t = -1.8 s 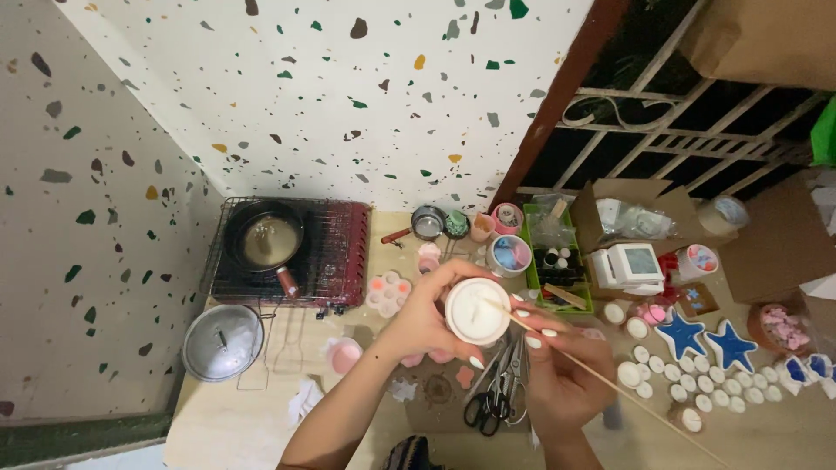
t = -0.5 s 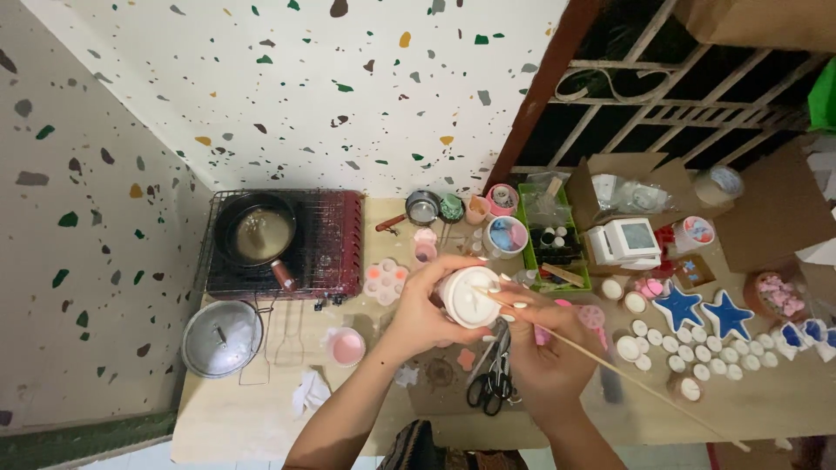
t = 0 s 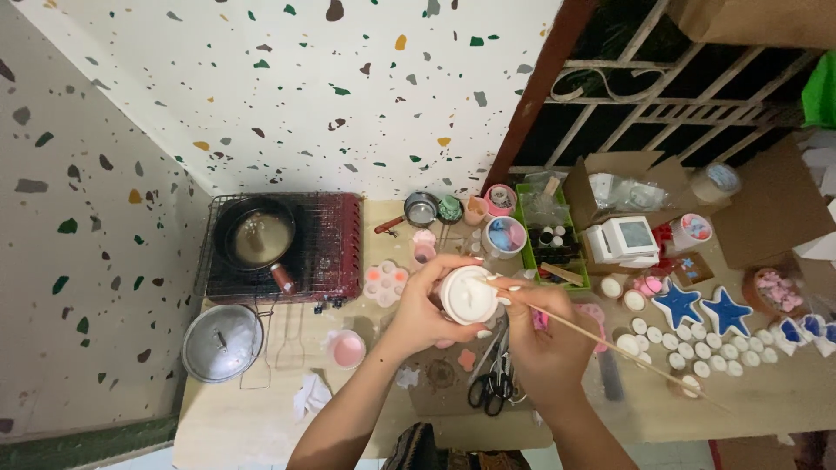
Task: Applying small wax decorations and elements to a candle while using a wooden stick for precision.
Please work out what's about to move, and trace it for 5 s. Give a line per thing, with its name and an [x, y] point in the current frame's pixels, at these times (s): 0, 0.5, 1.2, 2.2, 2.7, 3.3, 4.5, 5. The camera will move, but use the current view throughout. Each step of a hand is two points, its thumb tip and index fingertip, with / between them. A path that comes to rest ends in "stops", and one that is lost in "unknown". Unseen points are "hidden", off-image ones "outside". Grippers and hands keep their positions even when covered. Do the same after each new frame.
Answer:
long wooden stick: [604, 342] [590, 330] [584, 340] [581, 329] [583, 336] [571, 332] [589, 280] [574, 334]
white candle in pale pink pot: [469, 295] [464, 293] [463, 296] [461, 294] [463, 294] [457, 297] [237, 204] [241, 219]
left hand: [483, 331]/[476, 264] [478, 322]/[471, 265] [480, 324]/[468, 267] [477, 324]/[466, 267] [477, 326]/[465, 270] [473, 324]/[458, 269] [251, 210]/[235, 201] [254, 214]/[229, 221]
right hand: [510, 293]/[518, 295] [501, 288]/[503, 290] [498, 294]/[503, 295] [493, 296]/[495, 295] [497, 298]/[501, 299] [486, 295]/[492, 300] [576, 279]/[590, 267] unknown

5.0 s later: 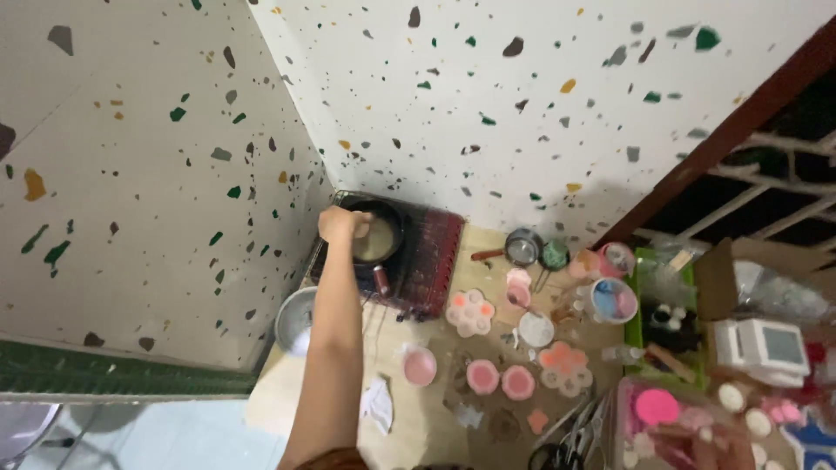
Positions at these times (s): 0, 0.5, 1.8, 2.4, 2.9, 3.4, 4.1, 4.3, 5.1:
long wooden stick: [676, 445] outside outside [795, 410] hidden hidden [735, 387] hidden hidden
white candle in pale pink pot: [359, 226] [572, 392] outside [825, 448] stops
white candle in terracotta pot: [758, 422] [758, 422] [758, 422] [758, 422] [758, 422] [758, 422] [758, 422] [751, 412] outside
small white candle in brown jar: outside outside outside outside outside [792, 452] [726, 426] [726, 426] hidden
left hand: [366, 221]/[344, 222] [522, 413]/[569, 352] outside outside [630, 460]/[636, 469] [603, 454]/[609, 462] [570, 452]/[578, 457] [577, 449]/[584, 458] outside

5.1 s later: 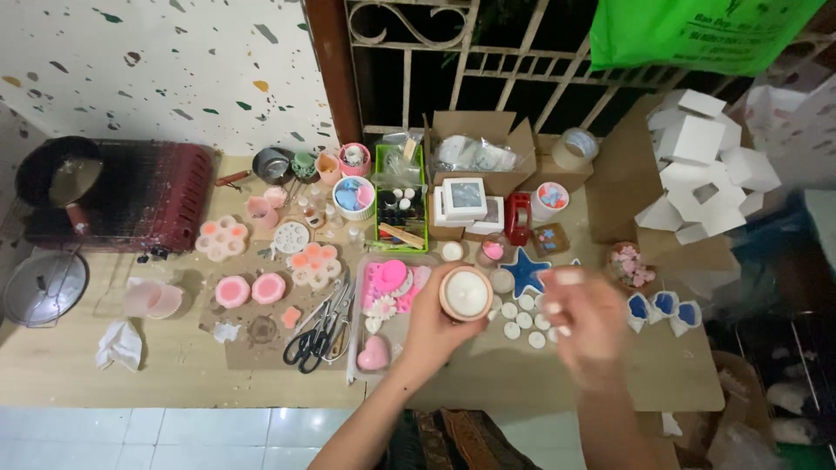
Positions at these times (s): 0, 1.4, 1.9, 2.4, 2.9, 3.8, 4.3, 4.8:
long wooden stick: hidden [635, 279] [658, 287] [653, 276] [657, 299] [672, 355] [676, 336] [660, 357]
white candle in terracotta pot: [465, 294] [471, 317] [472, 319] [470, 317] [475, 320] [478, 327] [474, 326] [469, 329]
left hand: [486, 320]/[468, 270] [493, 345]/[465, 278] [492, 351]/[465, 282] [491, 349]/[466, 280] [496, 348]/[470, 284] [503, 352]/[469, 287] [499, 354]/[465, 286] [497, 352]/[460, 287]
right hand: [570, 292]/[550, 275] [498, 295]/[508, 290] [513, 295]/[524, 286] [513, 290]/[526, 285] [514, 299]/[527, 294] [519, 313]/[534, 309] [529, 313]/[548, 307] [508, 315]/[526, 312]

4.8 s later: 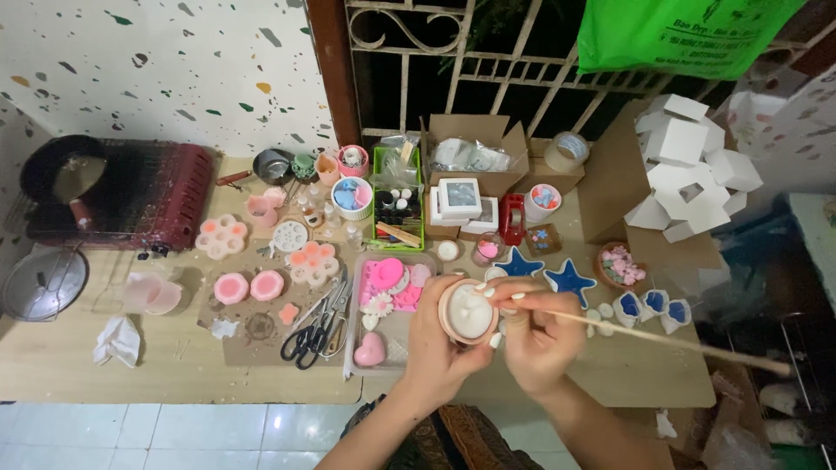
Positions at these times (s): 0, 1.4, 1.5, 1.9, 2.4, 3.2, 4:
long wooden stick: [647, 336] [620, 291] [611, 299] [632, 334] [559, 380] [558, 386] [573, 391]
left hand: [494, 338]/[459, 276] [474, 335]/[446, 272] [472, 334]/[444, 271] [480, 338]/[450, 273] [476, 338]/[447, 273] [481, 340]/[450, 273] [482, 345]/[457, 280]
right hand: [504, 300]/[521, 297] [495, 290]/[508, 283] [485, 291]/[499, 287] [498, 302]/[517, 297] [475, 296]/[482, 298] [478, 307]/[497, 309] [485, 317]/[508, 319]

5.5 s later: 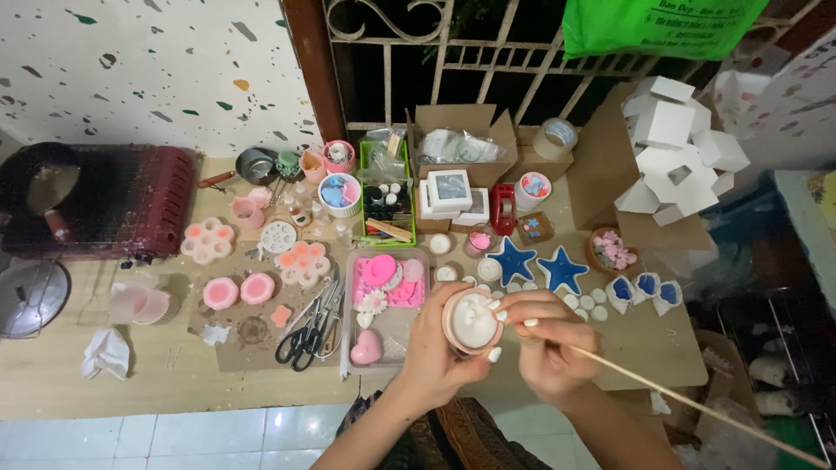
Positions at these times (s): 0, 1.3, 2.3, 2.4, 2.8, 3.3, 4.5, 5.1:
long wooden stick: [660, 388] [627, 305] [622, 325] [613, 331] [618, 311] [632, 324] [638, 340] [654, 346]
right hand: [517, 319]/[542, 319] [507, 286]/[509, 287] [505, 296]/[507, 297] [503, 298]/[503, 299] [506, 294]/[507, 295] [506, 298]/[509, 300] [509, 310]/[518, 310] [511, 317]/[522, 313]

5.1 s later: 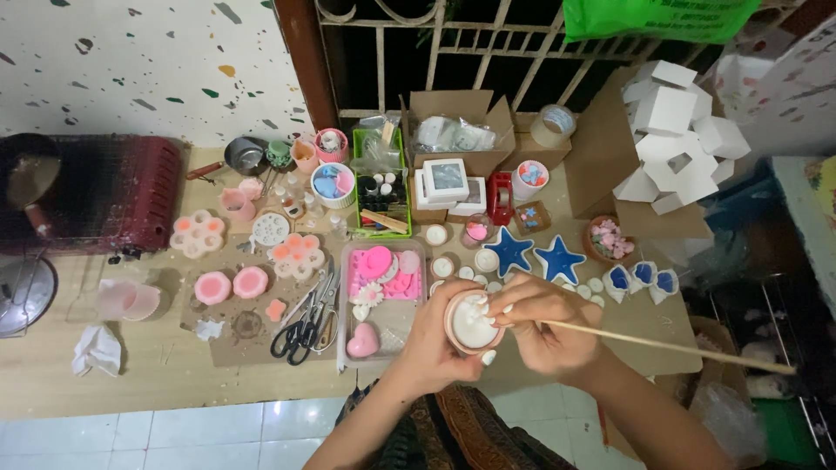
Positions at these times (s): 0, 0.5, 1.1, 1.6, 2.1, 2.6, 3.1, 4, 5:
long wooden stick: [647, 342] [647, 333] [666, 351] [612, 416] outside outside [587, 442] [210, 154] hidden
white candle in terracotta pot: [473, 322] [473, 322] [466, 322] [468, 324] [490, 364] [494, 401] [400, 372] [4, 181] [53, 193]
left hand: [486, 354]/[473, 286] [487, 356]/[471, 285] [482, 354]/[463, 286] [489, 359]/[463, 287] [518, 397]/[483, 323] [522, 436]/[481, 360] [427, 407]/[392, 331] [25, 187]/outside [38, 170]/[32, 190]
right hand: [502, 313]/[513, 308] [501, 313]/[512, 308] [505, 315]/[518, 312] [504, 344]/[524, 345] [519, 387]/[554, 394] [551, 418]/[580, 421] [437, 377]/[459, 376] [165, 186]/[175, 169] unknown

